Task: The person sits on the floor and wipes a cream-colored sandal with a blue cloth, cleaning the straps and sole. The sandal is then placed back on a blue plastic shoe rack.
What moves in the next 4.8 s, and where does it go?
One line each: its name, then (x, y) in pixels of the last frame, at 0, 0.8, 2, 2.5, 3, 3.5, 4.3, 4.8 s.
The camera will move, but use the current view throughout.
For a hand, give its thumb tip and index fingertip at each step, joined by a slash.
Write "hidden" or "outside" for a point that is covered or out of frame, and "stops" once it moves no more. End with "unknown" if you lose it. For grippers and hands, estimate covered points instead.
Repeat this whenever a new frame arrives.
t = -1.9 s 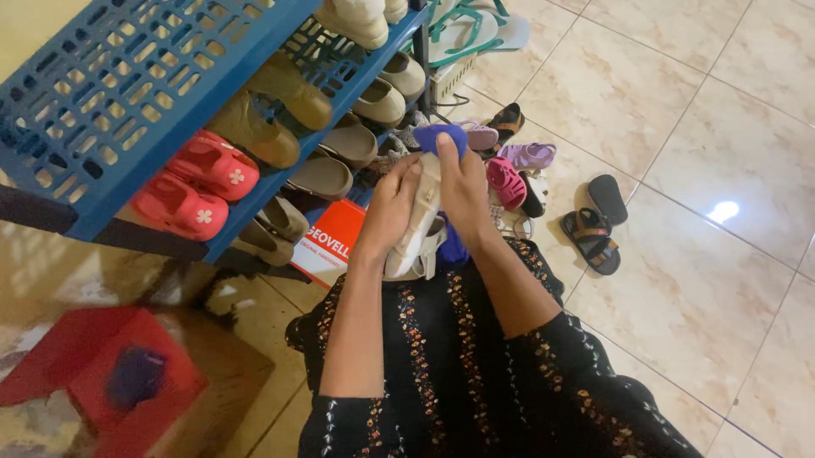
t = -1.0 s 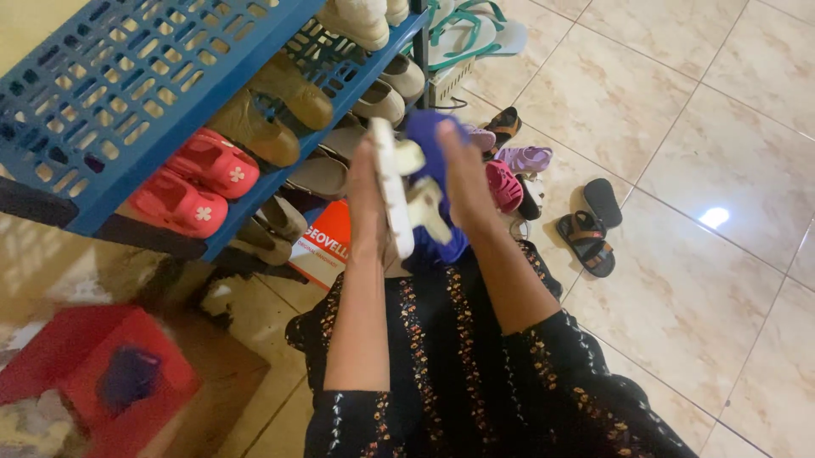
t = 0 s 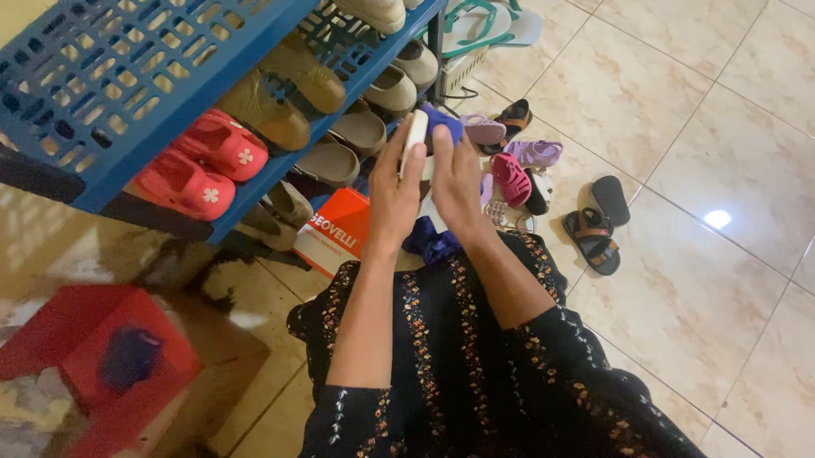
cream-colored sandal: (415, 155) (424, 189) (399, 162) (409, 184) (411, 188) (414, 185) (415, 187) (345, 169)
blue cloth: (441, 137) (419, 131) (424, 168) (423, 174) (428, 180) (438, 178) (429, 168) (453, 173)
left hand: (418, 146)/(409, 117) (407, 148)/(421, 142) (385, 147)/(385, 114) (384, 149)/(405, 136) (389, 147)/(414, 158) (385, 149)/(413, 144) (384, 146)/(413, 136) (275, 169)/(309, 133)
right hand: (438, 133)/(426, 125) (419, 141)/(405, 118) (417, 163)/(410, 146) (418, 149)/(408, 100) (419, 149)/(409, 99) (423, 136)/(416, 133) (430, 129)/(405, 103) (481, 123)/(448, 89)

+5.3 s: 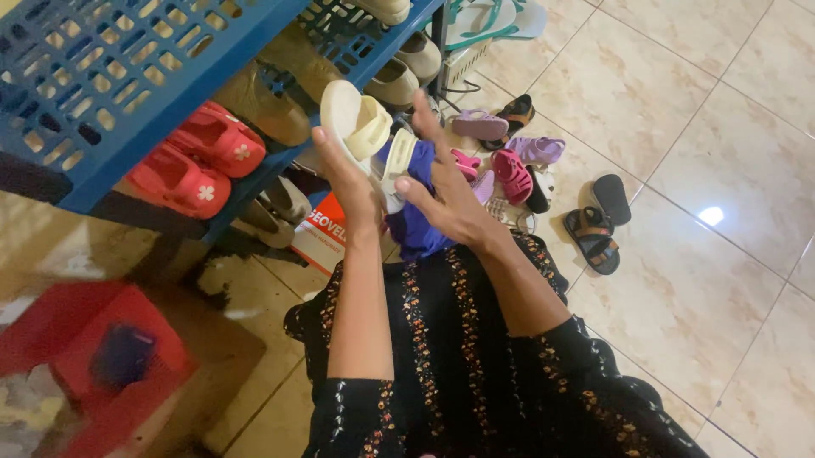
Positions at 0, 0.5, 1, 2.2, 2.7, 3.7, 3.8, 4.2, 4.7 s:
cream-colored sandal: (368, 144) (365, 139) (371, 138) (353, 143) (355, 131) (355, 139) (354, 136) (407, 159) (393, 153)
blue cloth: (415, 204) (419, 204) (420, 203) (408, 216) (404, 174) (408, 196) (405, 194) (439, 147) (435, 154)
left hand: (314, 135)/(338, 109) (298, 132)/(341, 105) (320, 136)/(344, 111) (287, 120)/(325, 94) (308, 135)/(331, 108) (312, 135)/(335, 114) (312, 131)/(335, 114) (353, 116)/(406, 96) (329, 123)/(384, 98)
right hand: (397, 185)/(386, 138) (393, 204)/(402, 119) (390, 199)/(409, 120) (390, 191)/(378, 156) (392, 172)/(402, 181) (406, 172)/(384, 145) (403, 182)/(377, 160) (453, 140)/(447, 90) (448, 138)/(428, 98)

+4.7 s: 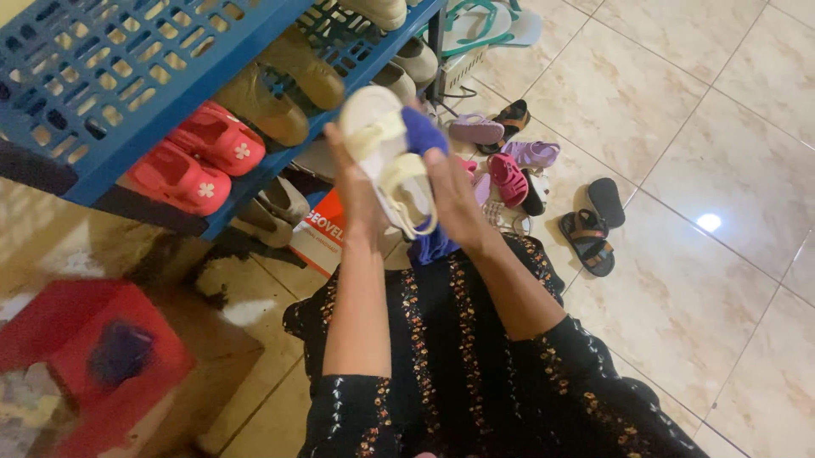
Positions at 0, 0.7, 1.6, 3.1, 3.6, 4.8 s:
cream-colored sandal: (387, 159) (379, 172) (375, 171) (403, 212) (390, 183) (381, 150)
blue cloth: (427, 159) (417, 154) (411, 162) (442, 183) (442, 169) (431, 193)
left hand: (324, 131)/(378, 106) (322, 130)/(376, 108) (326, 131)/(371, 124) (396, 144)/(423, 165) (338, 124)/(399, 119) (332, 134)/(367, 111)
right hand: (438, 143)/(419, 105) (410, 167)/(413, 112) (402, 182)/(396, 126) (444, 140)/(423, 118) (480, 120)/(431, 107) (460, 135)/(457, 163)

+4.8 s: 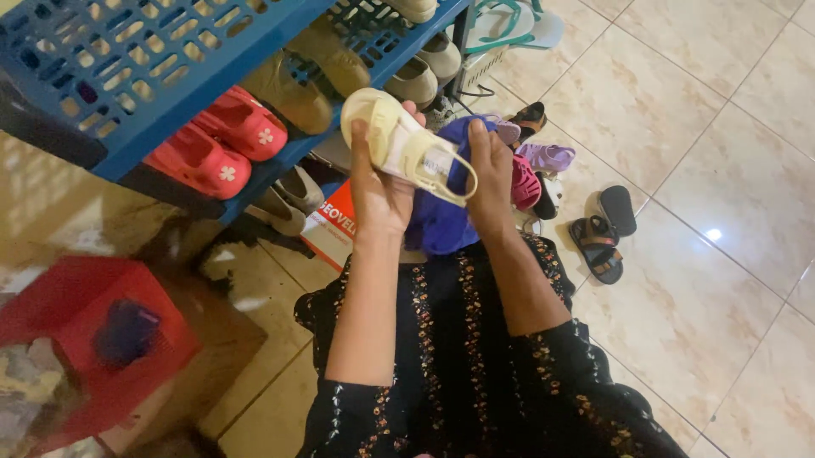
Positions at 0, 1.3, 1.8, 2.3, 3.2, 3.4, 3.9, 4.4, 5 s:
cream-colored sandal: (402, 144) (399, 136) (483, 145) (438, 89) (427, 128) (368, 117) (475, 154) (481, 170) (402, 127)
blue cloth: (447, 191) (443, 195) (480, 196) (465, 165) (464, 165) (421, 193) (513, 158) (519, 159) (466, 175)
left hand: (355, 124)/(390, 103) (360, 130)/(346, 90) (442, 156)/(448, 133) (419, 131)/(407, 110) (426, 138)/(430, 126) (365, 130)/(382, 123) (454, 165)/(477, 177) (470, 173)/(481, 175) (375, 121)/(415, 110)
right hand: (481, 134)/(476, 162) (455, 127)/(450, 122) (556, 101)/(536, 102) (460, 158)/(472, 119) (469, 146)/(476, 108) (417, 189)/(409, 168) (540, 109)/(534, 88) (560, 101)/(539, 96) (455, 185)/(471, 144)

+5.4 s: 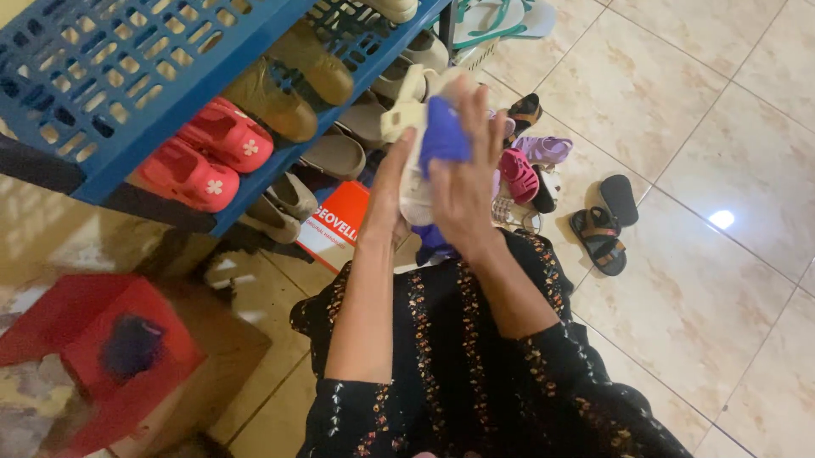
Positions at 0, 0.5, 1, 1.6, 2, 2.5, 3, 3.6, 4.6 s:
cream-colored sandal: (413, 142) (412, 124) (454, 159) (369, 126) (406, 116) (374, 123) (400, 134) (394, 134) (330, 109)
blue cloth: (442, 146) (422, 178) (482, 156) (417, 210) (453, 182) (450, 172) (429, 181) (429, 177) (413, 188)
left hand: (404, 133)/(432, 126) (396, 127)/(426, 129) (457, 165)/(466, 166) (369, 125)/(383, 132) (403, 140)/(402, 109) (349, 129)/(388, 108) (364, 130)/(387, 113) (360, 126)/(385, 116) (298, 114)/(339, 101)
right hand: (441, 157)/(452, 104) (409, 190)/(402, 145) (511, 92)/(486, 106) (413, 170)/(415, 174) (428, 154)/(442, 150) (436, 157)/(434, 121) (429, 175)/(423, 155) (429, 180)/(418, 153) (412, 196)/(407, 180)

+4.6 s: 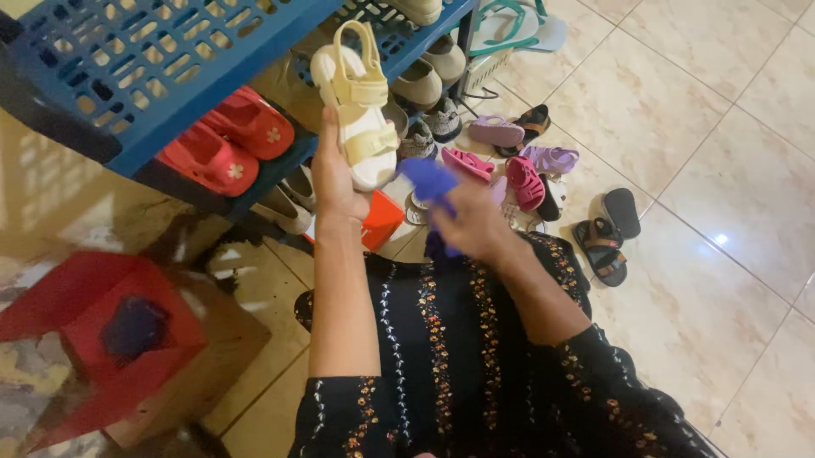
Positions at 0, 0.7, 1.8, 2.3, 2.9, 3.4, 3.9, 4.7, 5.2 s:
cream-colored sandal: (357, 108) (385, 111) (383, 112) (392, 113) (385, 113) (413, 121) (370, 113) (413, 144) (426, 161)
blue cloth: (432, 191) (411, 199) (409, 196) (429, 177) (409, 196) (427, 187) (400, 212) (433, 179) (431, 215)
left hand: (326, 111)/(365, 101) (360, 117)/(376, 98) (355, 120)/(376, 103) (368, 122)/(376, 93) (358, 116)/(381, 98) (390, 129)/(393, 101) (344, 117)/(378, 102) (387, 130)/(410, 123) (413, 150)/(421, 130)
right hand: (431, 199)/(426, 182) (410, 222)/(417, 218) (415, 216)/(416, 202) (425, 193)/(427, 171) (419, 219)/(417, 206) (421, 210)/(433, 204) (413, 236)/(407, 221) (436, 187)/(427, 160) (421, 219)/(432, 217)

